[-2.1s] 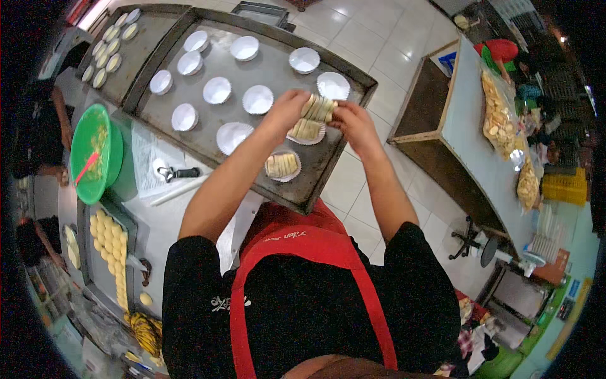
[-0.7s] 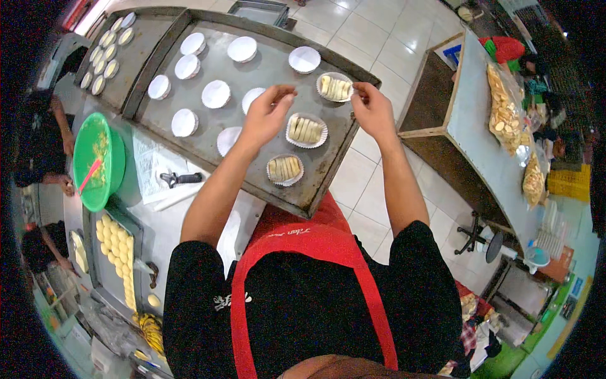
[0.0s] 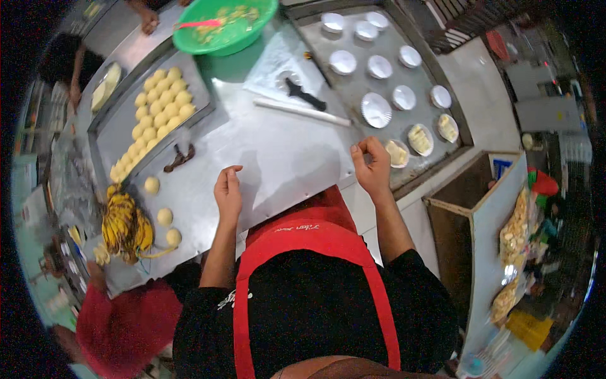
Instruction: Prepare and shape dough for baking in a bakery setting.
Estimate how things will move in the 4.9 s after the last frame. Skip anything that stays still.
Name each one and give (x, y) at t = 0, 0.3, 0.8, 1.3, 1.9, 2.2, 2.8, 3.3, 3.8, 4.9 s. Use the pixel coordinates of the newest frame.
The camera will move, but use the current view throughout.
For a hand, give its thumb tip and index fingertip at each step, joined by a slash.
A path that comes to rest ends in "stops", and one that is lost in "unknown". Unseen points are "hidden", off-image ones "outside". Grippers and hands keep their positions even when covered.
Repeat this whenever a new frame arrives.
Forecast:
pale yellow dough piece: (151, 185) (151, 185) (158, 179) (203, 174) (259, 158) (271, 145) stops
white rolling pin: (302, 112) (302, 112) (297, 115) (295, 129) (291, 118) (289, 115) (278, 152) (262, 126) (282, 164) (266, 130)
left hand: (233, 171)/(238, 168) (210, 185)/(208, 178) (166, 180)/(152, 167) (210, 176)/(197, 170) (272, 162)/(254, 153) (285, 154)/(259, 144) (266, 172)/(259, 154) (248, 117)/(236, 100) (273, 187)/(258, 163) (252, 138)/(241, 122)
right hand: (355, 147)/(361, 153) (308, 154)/(310, 151) (315, 126)/(317, 110) (315, 145)/(316, 132) (309, 135)/(310, 123) (305, 128)/(307, 116) (295, 153)/(284, 141) (267, 106)/(266, 81) (303, 167)/(295, 147) (281, 122)/(280, 103)

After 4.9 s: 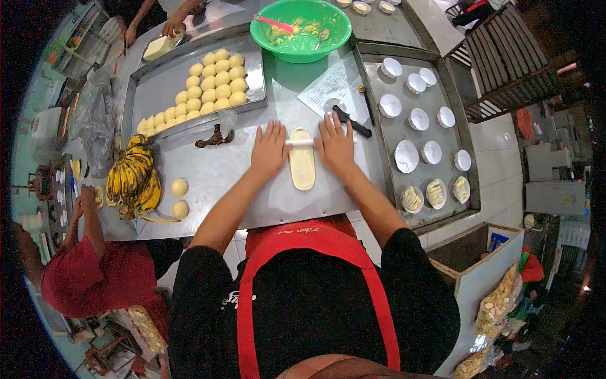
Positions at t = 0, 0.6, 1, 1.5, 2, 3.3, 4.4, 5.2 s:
pale yellow dough piece: (302, 159) (301, 161) (301, 164) (303, 168) (298, 128) (304, 156) stops
white rolling pin: (303, 142) (338, 133) stops
black-handled wheel cutter: (350, 121) (350, 121) (350, 121) (350, 121) (350, 121) (313, 147) (305, 144) (316, 178)
left hand: (287, 145)/(281, 127) (294, 141)/(293, 130) (296, 143)/(296, 133) (295, 156)/(296, 152) (293, 149)/(294, 139) (294, 178)/(296, 157) stops
right hand: (318, 140)/(322, 123) (338, 142)/(341, 131) (307, 143)/(304, 133) (314, 157)/(309, 151) (316, 143)/(309, 138) (316, 160)/(325, 142) (311, 153)/(315, 138) (322, 191)/(325, 176)

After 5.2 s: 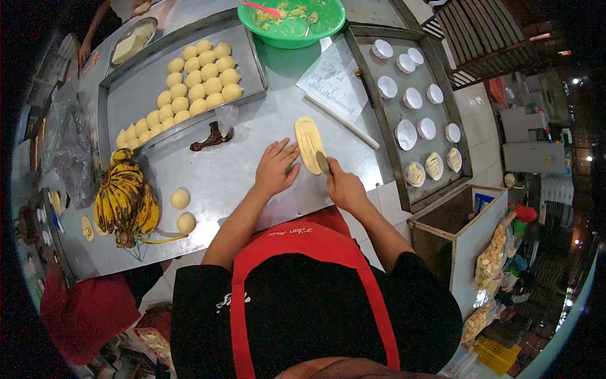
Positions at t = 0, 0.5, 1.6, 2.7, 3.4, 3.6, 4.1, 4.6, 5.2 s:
black-handled wheel cutter: (325, 165) (325, 157) (345, 95) (353, 102) stops
left hand: (296, 165)/(299, 149) (295, 165)/(299, 149) (290, 146)/(290, 137) (297, 149)/(301, 140) (305, 160)/(303, 157) (299, 148)/(296, 143) (301, 157)/(302, 150) (291, 144)/(295, 133) (298, 158)/(300, 146)
right hand: (330, 177)/(330, 161) (328, 170)/(329, 155) (347, 106)/(347, 92) (319, 145)/(312, 139) (319, 159)/(317, 153) (316, 148)/(315, 143) (319, 156)/(315, 151) (308, 144)/(302, 133) (307, 157)/(302, 147)

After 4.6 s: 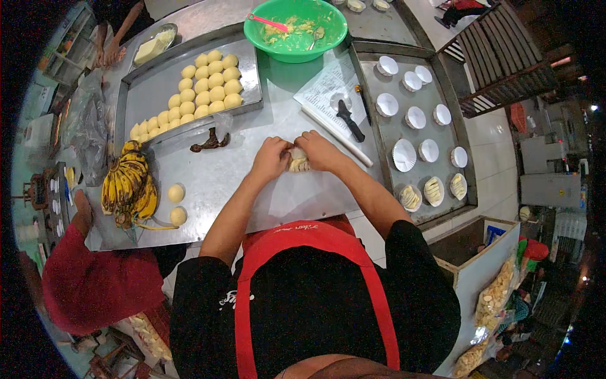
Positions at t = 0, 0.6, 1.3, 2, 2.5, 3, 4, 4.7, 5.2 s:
pale yellow dough piece: (299, 161) (297, 166) (324, 189) (397, 154) (392, 153) (394, 154) (402, 154) stops
left hand: (286, 156)/(291, 146) (288, 169)/(292, 159) (307, 168)/(325, 173) (408, 138)/(401, 144) (409, 136)/(390, 144) (407, 138)/(388, 143) (244, 163)/(249, 161) (219, 193)/(222, 189) (323, 180)/(328, 177)
right hand: (304, 158)/(298, 146) (300, 170)/(297, 160) (345, 201)/(353, 184) (413, 162)/(402, 156) (410, 156)/(400, 153) (416, 154)/(405, 153) (359, 185)/(358, 186) (300, 200)/(301, 193) (363, 209)/(368, 200)

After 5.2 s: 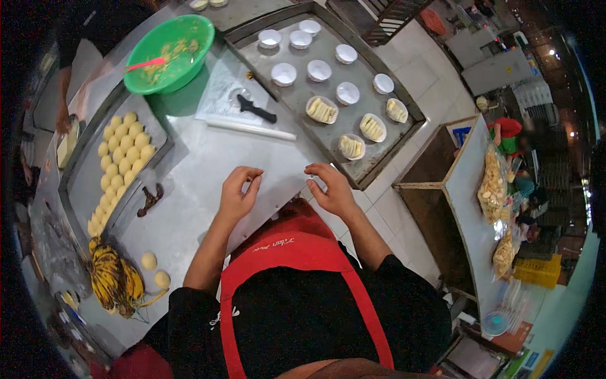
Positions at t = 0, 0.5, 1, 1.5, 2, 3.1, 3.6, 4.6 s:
white paper baking cup: (383, 83) (383, 83) (383, 83) (383, 83) (383, 83) (363, 79) (360, 82) (359, 83)
left hand: (257, 177)/(260, 173) (335, 105)/(343, 98) (324, 100)/(335, 87) (320, 103)/(327, 85) (326, 91)/(329, 76) (342, 90)/(352, 79) (344, 87)/(354, 75) (339, 91)/(344, 77)
right hand: (310, 183)/(309, 172) (354, 123)/(353, 105) (351, 130)/(350, 109) (351, 132)/(352, 115) (356, 120)/(354, 109) (374, 101)/(370, 88) (367, 108)/(362, 92) (367, 101)/(368, 98)

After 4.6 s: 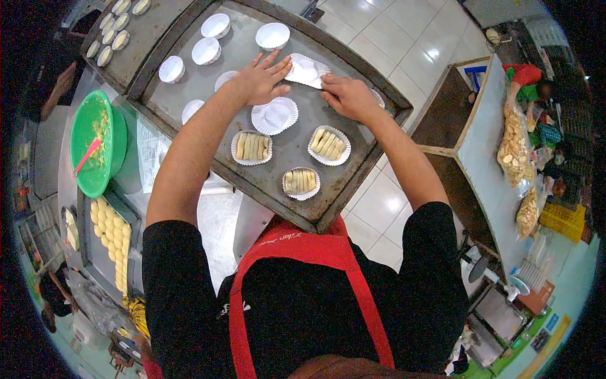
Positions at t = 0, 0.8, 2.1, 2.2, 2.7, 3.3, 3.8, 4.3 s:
pale yellow dough piece: (163, 307) (163, 307) (172, 297) (172, 293) (182, 277) (189, 230) stops
white rolling pin: (173, 206) (173, 206) (187, 186) (190, 191) (186, 205) (184, 191) (185, 243) (175, 219)
left hand: (285, 88)/(288, 64) (194, 206)/(190, 193) (182, 289)/(173, 290) (183, 285)/(174, 283) (194, 271)/(176, 267) (210, 228)/(183, 223) (210, 243)/(186, 235) (171, 212)/(159, 202)
right hand: (322, 95)/(326, 87) (328, 101)/(328, 92) (213, 178)/(208, 166) (216, 184)/(211, 173) (215, 195)/(210, 185) (214, 189)/(214, 176) (212, 220)/(199, 215) (170, 191)/(155, 176)

